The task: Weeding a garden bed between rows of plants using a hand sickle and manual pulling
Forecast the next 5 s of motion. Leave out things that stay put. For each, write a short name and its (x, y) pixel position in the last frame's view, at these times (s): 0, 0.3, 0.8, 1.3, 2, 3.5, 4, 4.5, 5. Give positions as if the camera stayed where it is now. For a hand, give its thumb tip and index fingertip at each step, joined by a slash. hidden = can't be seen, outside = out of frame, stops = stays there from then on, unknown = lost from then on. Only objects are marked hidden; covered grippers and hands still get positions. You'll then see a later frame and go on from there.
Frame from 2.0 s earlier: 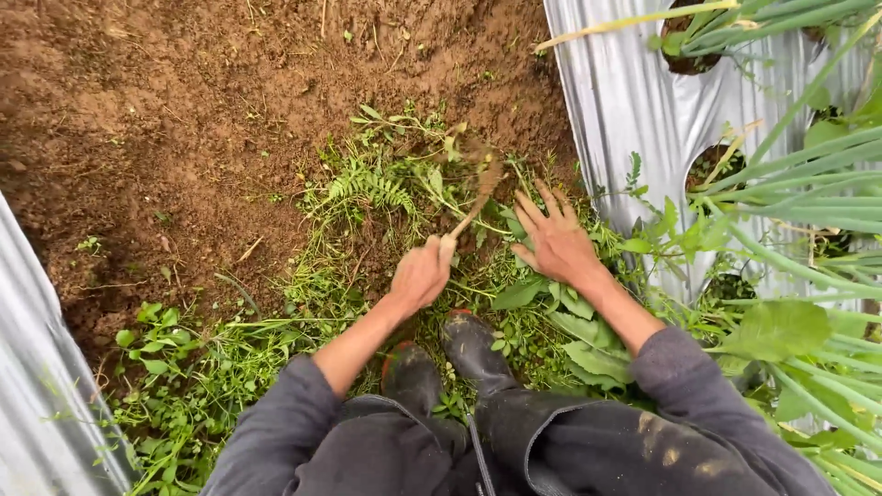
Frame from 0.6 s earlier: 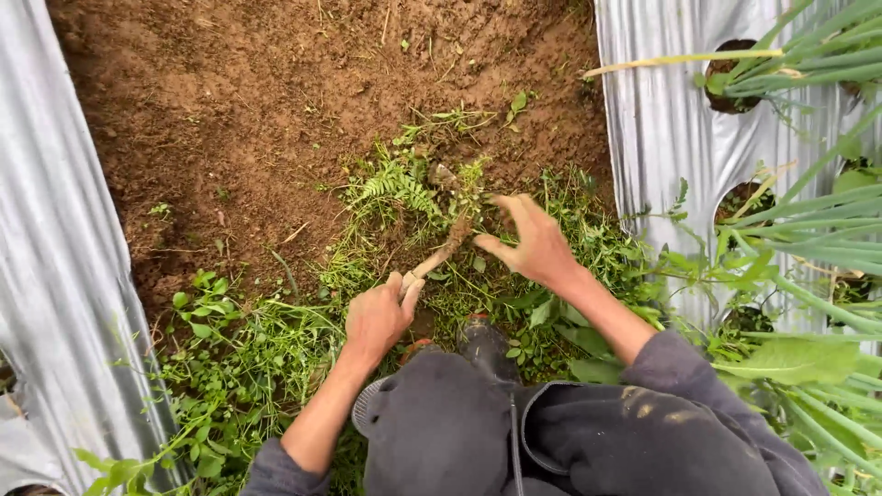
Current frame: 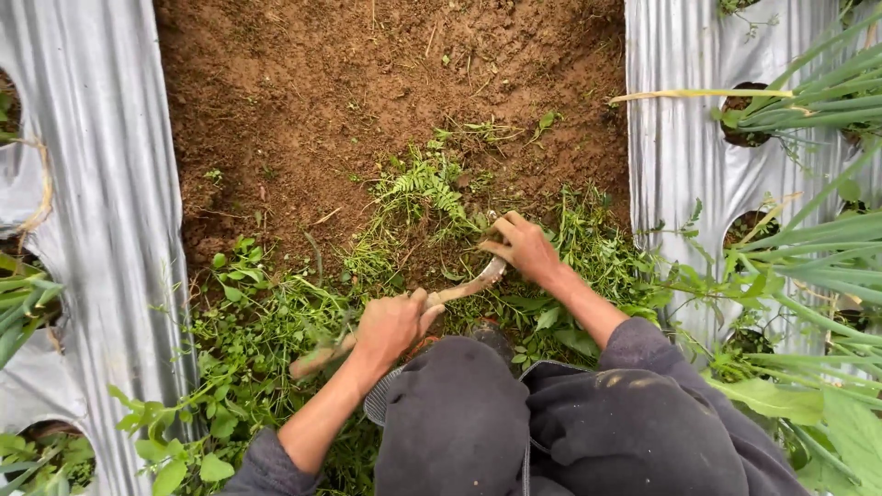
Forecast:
hand sickle with wooden handle: (434, 299) (417, 302) (370, 227) (342, 179) (368, 272) (477, 176) (416, 242) (407, 182) (390, 236)
bunch of cut weeds with fern fronds: (430, 186) (430, 186) (429, 184) (455, 185) (481, 182) (464, 219) (459, 251) (466, 235) (462, 238)
left hand: (437, 306)/(412, 314) (417, 312)/(393, 314) (382, 232)/(370, 238) (355, 192)/(348, 189) (365, 296)/(361, 321) (472, 198)/(457, 211) (405, 259)/(398, 286) (413, 197)/(399, 204) (409, 284)/(383, 281)
right hand: (481, 253)/(491, 241) (482, 205)/(486, 198) (450, 237)/(450, 196) (441, 253)/(444, 198) (489, 218)/(512, 174) (467, 237)/(468, 218) (480, 261)/(475, 246) (475, 278)/(509, 220) (495, 244)/(501, 224)

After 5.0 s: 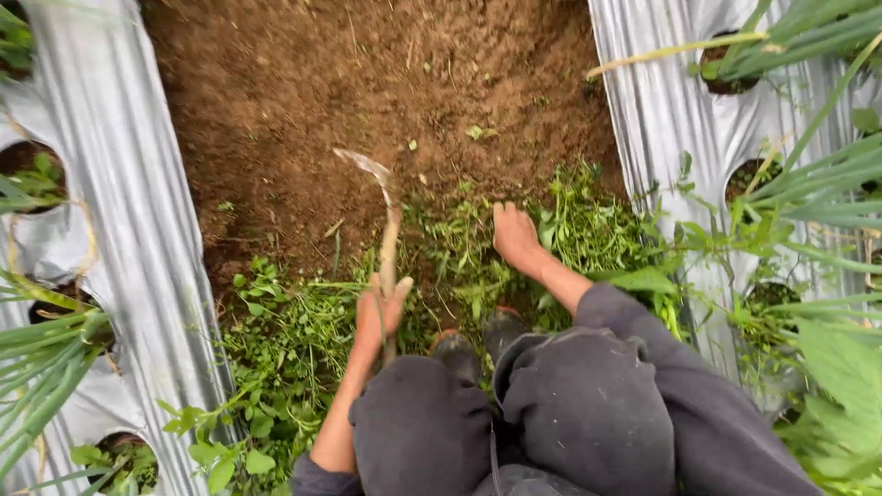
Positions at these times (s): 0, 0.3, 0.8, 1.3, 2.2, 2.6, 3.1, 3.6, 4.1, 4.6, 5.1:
hand sickle with wooden handle: (390, 241) (402, 297) (445, 326) (448, 319) (420, 350) (433, 307) (435, 302) (393, 319) (395, 302) (407, 344) (405, 340)
bunch of cut weeds with fern fronds: (469, 234) (445, 178) (392, 174) stops
left hand: (413, 284)/(392, 285) (401, 332)/(388, 340) (447, 341)/(434, 348) (451, 338)/(436, 347) (426, 383)/(412, 405) (443, 339)/(425, 346) (443, 315)/(422, 326) (387, 362)/(388, 346) (402, 306)/(393, 337) (412, 369)/(407, 385) (413, 370)/(399, 370)
right hand: (500, 235)/(503, 215) (467, 179)/(459, 164) (569, 274)/(552, 240) (580, 298)/(579, 244) (568, 291)/(575, 243) (579, 294)/(581, 247) (576, 294)/(575, 246) (577, 295)/(575, 246) (580, 292)/(575, 246) (569, 291)/(569, 246) (458, 293)/(456, 256)

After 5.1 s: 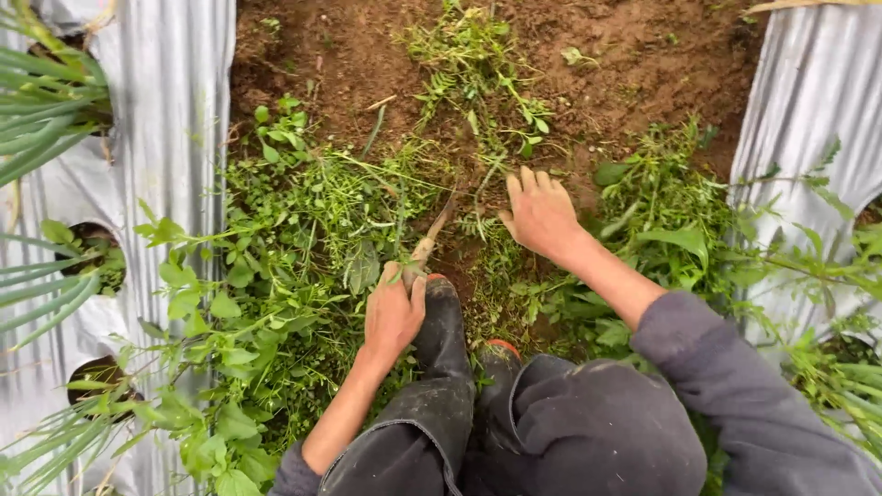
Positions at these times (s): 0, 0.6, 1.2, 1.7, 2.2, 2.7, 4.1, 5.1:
hand sickle with wooden handle: (423, 248) (371, 250) (369, 252) (374, 244) (372, 249) (460, 221) (425, 132) (392, 138)
left hand: (421, 281)/(405, 277) (367, 282)/(372, 293) (369, 284)/(370, 291) (374, 284)/(375, 290) (376, 286)/(379, 295) (459, 244)/(440, 235) (428, 146)/(399, 144) (379, 161)/(375, 179)
right hand: (497, 221)/(510, 181) (475, 224)/(464, 197) (560, 84)/(546, 59) (477, 237)/(472, 216) (520, 155)/(516, 133) (518, 237)/(529, 221) (541, 247)/(552, 219) (547, 233)/(551, 213)

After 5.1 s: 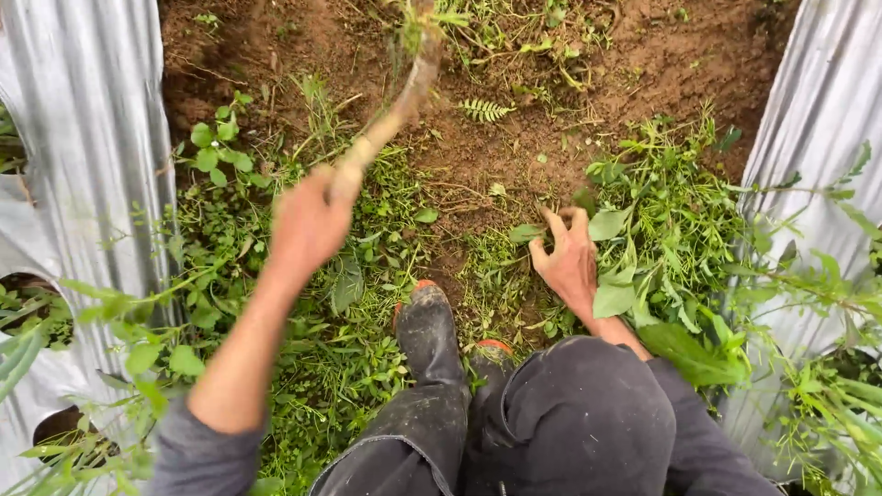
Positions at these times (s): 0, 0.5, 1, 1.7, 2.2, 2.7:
hand sickle with wooden handle: (365, 149) (428, 271) (412, 307) (373, 318) (369, 337) (374, 334)
small round-leaved weed: (219, 146) (219, 146) (219, 146) (219, 146) (279, 161) hidden
left hand: (353, 178)/(351, 196) (415, 296)/(409, 312) (404, 340)/(394, 362) (379, 352)/(363, 340) (354, 359)/(380, 347) (389, 362)/(369, 347)
right hand: (540, 234)/(545, 212) (500, 187)/(489, 177) (478, 222)/(479, 216) (226, 169)/(196, 101) (276, 147)/(295, 167) (231, 220)/(213, 171)

